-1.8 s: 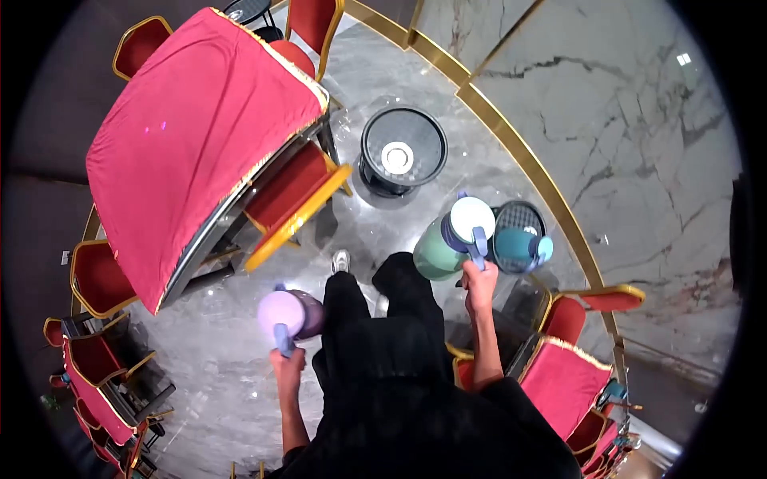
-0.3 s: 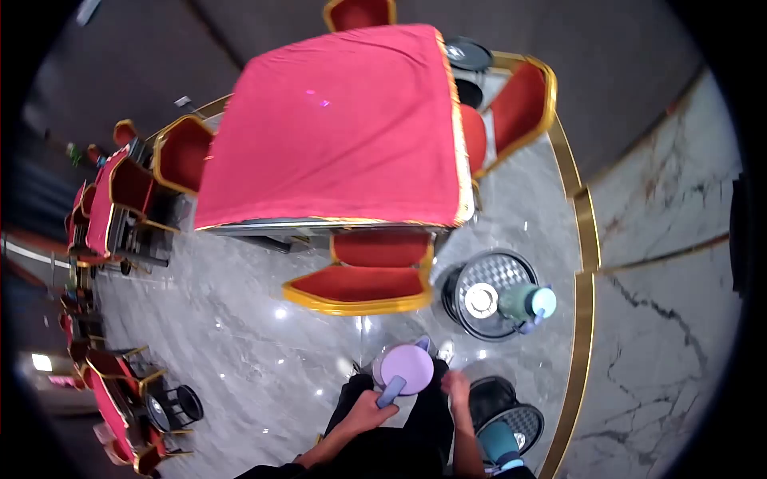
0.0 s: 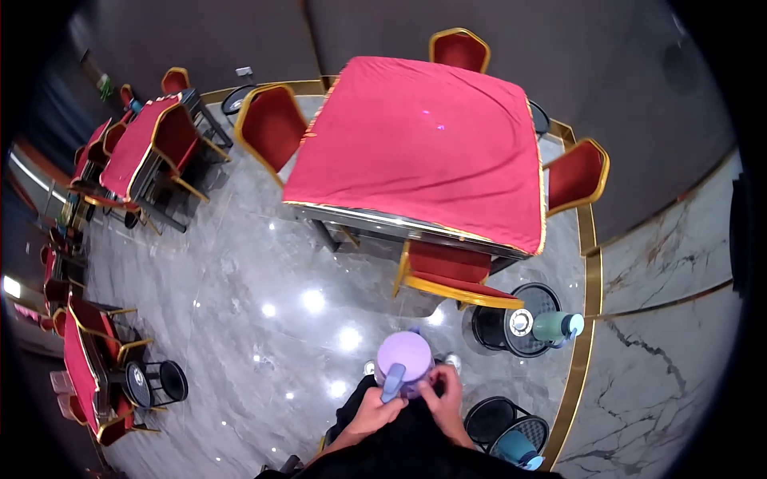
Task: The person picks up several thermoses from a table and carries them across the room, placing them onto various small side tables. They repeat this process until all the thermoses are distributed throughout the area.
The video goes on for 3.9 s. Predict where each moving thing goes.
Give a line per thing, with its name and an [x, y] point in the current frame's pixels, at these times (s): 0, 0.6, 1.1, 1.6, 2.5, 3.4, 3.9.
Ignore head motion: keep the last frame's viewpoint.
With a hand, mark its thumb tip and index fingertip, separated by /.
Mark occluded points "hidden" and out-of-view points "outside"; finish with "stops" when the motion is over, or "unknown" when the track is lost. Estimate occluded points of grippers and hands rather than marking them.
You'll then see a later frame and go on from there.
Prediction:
purple thermos: [404, 360] [170, 249] [141, 170] [192, 80] [315, 25] [353, 43] [344, 42]
left hand: [406, 400]/[396, 411] [178, 283]/[176, 289] [140, 187]/[135, 192] [182, 95]/[181, 97] [304, 29]/[304, 31] [342, 45]/[342, 45] [313, 56]/[315, 59]
right hand: [423, 383]/[434, 373] [170, 268]/[174, 236] [139, 181]/[148, 161] [184, 89]/[200, 76] [308, 26]/[323, 24] [334, 50]/[338, 51] [276, 76]/[279, 78]

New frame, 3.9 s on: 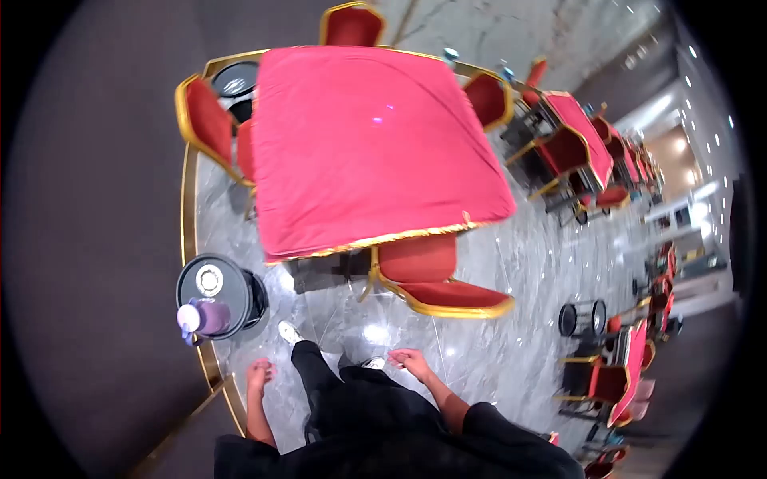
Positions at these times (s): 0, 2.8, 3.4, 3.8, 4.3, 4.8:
left hand: [265, 363]/[265, 361] [625, 239]/[624, 239] [647, 236]/[646, 237] [642, 235]/[642, 235] [647, 230]/[646, 230] [655, 230]/[654, 231]
right hand: [396, 358]/[389, 356] [636, 267]/[635, 267] [646, 265]/[645, 265] [646, 262]/[646, 262] [654, 250]/[654, 250] [653, 252]/[653, 252]

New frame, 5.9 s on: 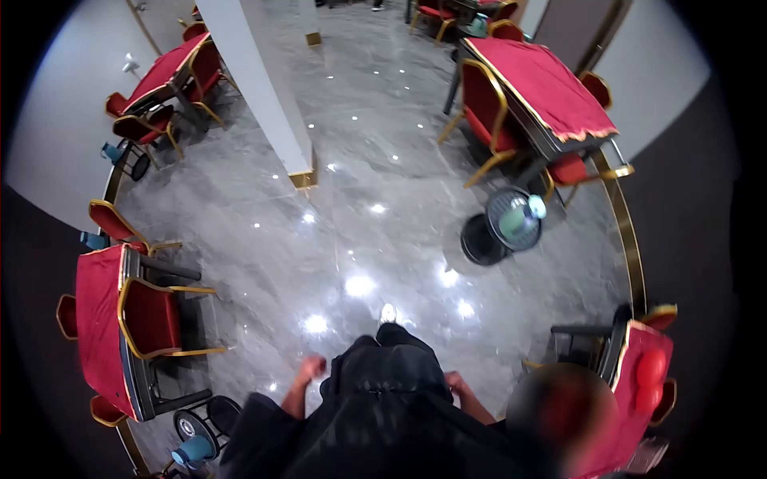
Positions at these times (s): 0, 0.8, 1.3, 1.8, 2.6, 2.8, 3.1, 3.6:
left hand: [324, 364]/[325, 366] [341, 57]/[342, 61] [338, 59]/[337, 63] [349, 8]/[348, 11] outside outside outside outside
right hand: [437, 380]/[439, 380] [423, 147]/[423, 149] [397, 32]/[398, 36] [394, 18]/[393, 20] outside outside outside outside

